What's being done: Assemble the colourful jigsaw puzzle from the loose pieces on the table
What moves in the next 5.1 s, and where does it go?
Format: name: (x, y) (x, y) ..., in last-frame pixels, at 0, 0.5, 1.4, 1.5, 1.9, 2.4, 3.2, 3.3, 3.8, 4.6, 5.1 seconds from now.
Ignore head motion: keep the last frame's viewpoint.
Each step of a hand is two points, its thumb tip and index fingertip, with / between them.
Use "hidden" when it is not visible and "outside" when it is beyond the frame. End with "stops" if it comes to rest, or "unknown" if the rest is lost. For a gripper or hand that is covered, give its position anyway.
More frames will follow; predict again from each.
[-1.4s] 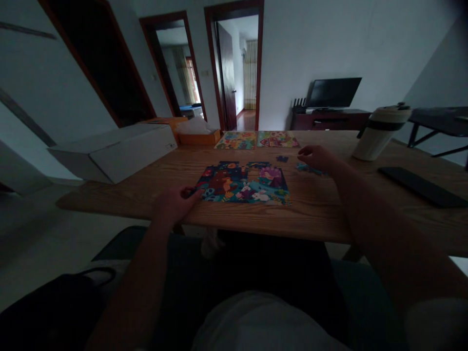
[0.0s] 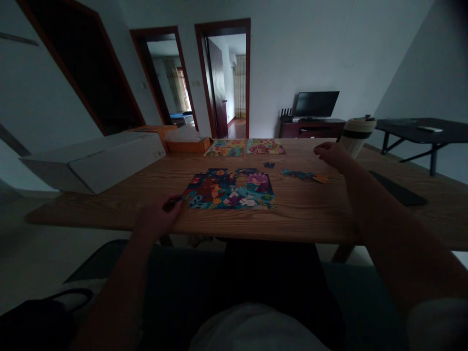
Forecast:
dark blue corner jigsaw piece: (269, 165) (269, 165) (225, 190) (216, 195) (194, 207) (182, 201) (179, 204) (180, 204) (197, 169) (202, 174) (202, 174)
left hand: (181, 203)/(180, 197) (266, 198)/(274, 193) (224, 184)/(222, 178) (216, 194)/(217, 185) (195, 204)/(198, 196) (184, 195)/(188, 194) (186, 208)/(189, 203) (187, 209)/(190, 201) (191, 169)/(195, 169) (201, 176)/(208, 174) (204, 175)/(209, 173)
right hand: (315, 151)/(314, 153) (268, 168)/(269, 161) (226, 192)/(223, 186) (224, 204)/(216, 194) (239, 197)/(233, 196) (244, 194)/(239, 193) (243, 197)/(239, 197) (239, 204)/(235, 200) (245, 211)/(234, 205) stops

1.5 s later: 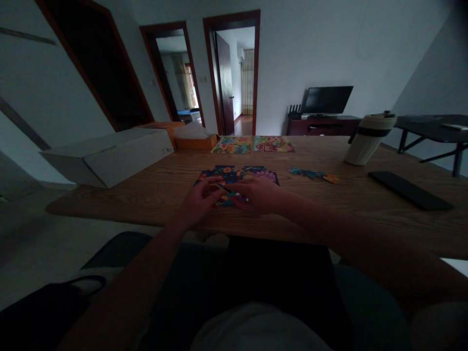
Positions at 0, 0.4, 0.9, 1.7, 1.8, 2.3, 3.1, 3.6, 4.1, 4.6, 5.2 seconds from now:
dark blue corner jigsaw piece: (224, 191) (202, 203) (189, 196) (187, 199) (188, 199) (204, 165) (208, 170) stops
dark blue jigsaw piece: hidden hidden (291, 212) (291, 212) (291, 212) (291, 212) (291, 212) (291, 212) (291, 212) (306, 210) (310, 205)
left hand: (223, 190)/(224, 181) (202, 199)/(205, 192) (192, 191)/(195, 189) (193, 203)/(196, 198) (194, 204)/(197, 196) (198, 165)/(202, 164) (208, 172)/(215, 170) (210, 171)/(215, 169) (224, 174)/(224, 167) (234, 180)/(233, 168) (238, 162)/(240, 160)
right hand: (231, 200)/(223, 190) (246, 194)/(240, 192) (251, 190)/(246, 190) (250, 194)/(246, 193) (246, 200)/(242, 197) (252, 208)/(241, 201) (252, 208)/(241, 201) (251, 207)/(241, 201) (257, 194)/(251, 187) (311, 247)/(295, 225) (304, 210)/(297, 209)

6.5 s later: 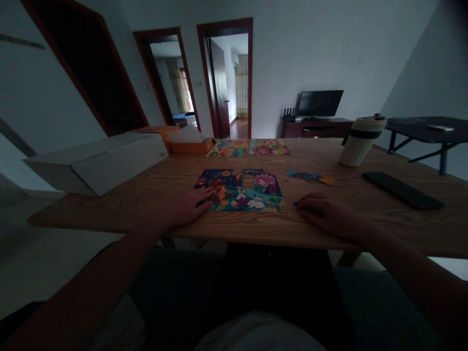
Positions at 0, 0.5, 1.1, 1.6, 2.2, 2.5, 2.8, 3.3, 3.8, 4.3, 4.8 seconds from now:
dark blue jigsaw piece: (301, 206) (301, 206) (300, 206) (300, 205) (300, 206) (299, 206) (310, 232) (271, 160) (261, 167) (255, 163) (258, 167)
left hand: (212, 203)/(217, 195) (215, 198)/(216, 191) (214, 198)/(218, 194) (213, 202)/(218, 198) (212, 212)/(219, 196) (197, 188)/(200, 174) (216, 192)/(222, 176) (272, 159)/(276, 159) (257, 168)/(261, 160) (250, 165)/(253, 157) (253, 167)/(256, 158)
right hand: (303, 213)/(297, 213) (302, 212)/(297, 212) (303, 213)/(296, 212) (301, 213)/(296, 212) (303, 213)/(296, 213) (307, 224)/(295, 209) (324, 250)/(305, 234) (268, 172)/(258, 166) (300, 171)/(302, 164) (302, 179)/(304, 178) (300, 178)/(301, 168)

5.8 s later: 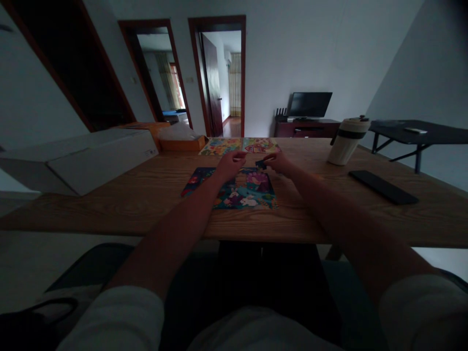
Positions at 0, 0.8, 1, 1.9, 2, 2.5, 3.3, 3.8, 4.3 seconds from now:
dark teal jigsaw piece: hidden hidden hidden hidden hidden (292, 173) (247, 174) stops
left hand: (246, 160)/(248, 155) (245, 163)/(248, 160) (245, 163)/(248, 161) (245, 163)/(249, 161) (245, 163)/(248, 161) (243, 163)/(246, 161) (242, 171)/(245, 170) stops
right hand: (263, 163)/(263, 162) (260, 171)/(259, 170) (262, 171)/(260, 170) (268, 170)/(261, 168) (278, 159)/(271, 155) (290, 176)/(291, 174) (253, 172)/(249, 171) (254, 175)/(251, 176) (249, 168)/(249, 168)

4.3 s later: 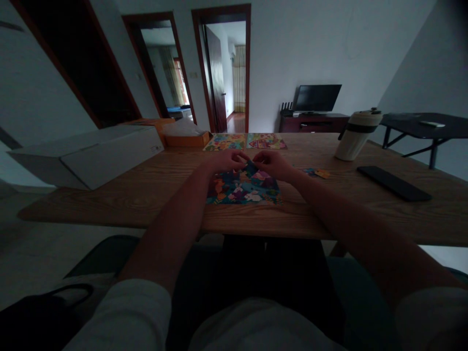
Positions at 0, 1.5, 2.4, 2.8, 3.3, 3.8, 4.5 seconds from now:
dark teal jigsaw piece: (250, 169) (269, 168) (247, 165) (250, 158) (251, 166) (250, 172) (245, 157)
left hand: (244, 167)/(249, 162) (195, 183)/(198, 180) (243, 160)/(241, 157) (244, 156)/(242, 153) (244, 169)/(242, 170) (245, 171)/(246, 166) (238, 156)/(239, 152)
right hand: (253, 164)/(253, 163) (267, 168)/(264, 166) (254, 168)/(254, 172) (254, 159)/(255, 165) (253, 162)/(253, 165) (251, 167)/(248, 168) (252, 163)/(251, 161)

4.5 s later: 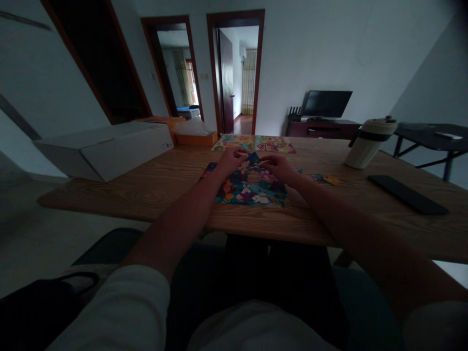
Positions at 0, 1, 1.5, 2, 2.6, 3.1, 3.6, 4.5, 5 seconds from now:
dark teal jigsaw piece: (254, 159) (256, 164) (256, 167) (256, 167) (243, 161) (240, 168) (242, 168) stops
left hand: (247, 158)/(247, 154) (250, 160)/(254, 157) (251, 162)/(256, 160) (250, 165)/(254, 159) (237, 162)/(238, 157) (237, 168)/(239, 168) (236, 171)/(241, 170) (247, 174)/(246, 174) (247, 174)/(248, 174)
right hand: (260, 165)/(259, 163) (262, 166)/(260, 166) (262, 168)/(260, 165) (261, 168)/(260, 164) (248, 158)/(242, 158) (246, 166)/(244, 167) (250, 168)/(246, 168) (251, 163)/(250, 163) (252, 170)/(251, 169)

